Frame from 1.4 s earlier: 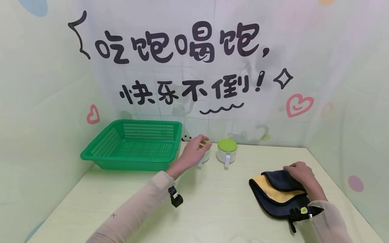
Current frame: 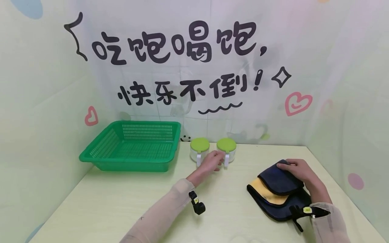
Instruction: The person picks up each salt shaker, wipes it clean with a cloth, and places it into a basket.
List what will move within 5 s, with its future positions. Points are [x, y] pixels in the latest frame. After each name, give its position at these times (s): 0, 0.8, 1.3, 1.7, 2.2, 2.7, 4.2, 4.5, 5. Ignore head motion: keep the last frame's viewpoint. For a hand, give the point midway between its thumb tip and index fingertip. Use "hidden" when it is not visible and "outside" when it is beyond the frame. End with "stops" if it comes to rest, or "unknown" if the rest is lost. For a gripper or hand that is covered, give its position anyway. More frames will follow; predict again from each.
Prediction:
white salt shaker with green lid: [226, 150] [226, 150] [226, 151] [226, 153] [225, 150] [220, 149] stops
navy and yellow cloth: [278, 188] [277, 179] [276, 171] [276, 169] [275, 167] [272, 167] [239, 173] [239, 182] [238, 188]
left hand: [219, 154] [224, 157] [224, 158] [219, 156] [217, 154] [211, 154] [204, 154] stops
right hand: [274, 163] [275, 155] [277, 149] [277, 148] [277, 148] [273, 146] [229, 149] [222, 154] [218, 161]

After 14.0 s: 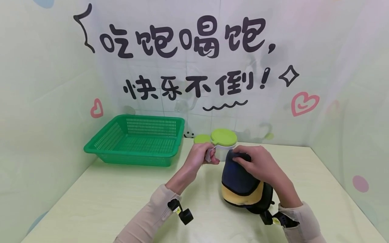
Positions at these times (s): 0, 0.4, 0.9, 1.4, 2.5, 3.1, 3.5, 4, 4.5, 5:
left hand: [207, 150] [206, 149] [206, 150] [207, 151] [205, 151] [203, 150] [202, 152] [200, 151] stops

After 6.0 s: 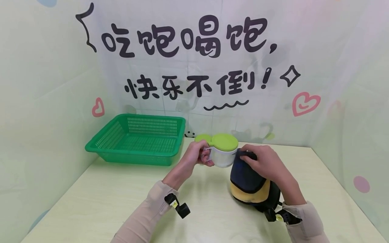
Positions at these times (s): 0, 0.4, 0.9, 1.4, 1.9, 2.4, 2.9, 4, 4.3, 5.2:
white salt shaker with green lid: [224, 150] [223, 149] [225, 152] [223, 151] [224, 155] [222, 153] [223, 157] [225, 160] [226, 161] [228, 170]

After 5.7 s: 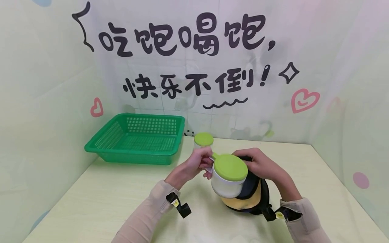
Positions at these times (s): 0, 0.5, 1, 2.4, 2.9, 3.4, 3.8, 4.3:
white salt shaker with green lid: [229, 175] [230, 182] [226, 173] [220, 146] [223, 143] stops
navy and yellow cloth: [250, 190] [252, 192] [250, 187] [249, 179] [239, 178] [242, 178] [250, 173] [255, 171]
left hand: [202, 158] [204, 163] [200, 157] [196, 146] [207, 149] [208, 149] [207, 149] [204, 148]
right hand: [227, 161] [224, 162] [227, 157] [232, 152] [225, 153] [228, 152] [237, 148] [242, 146]

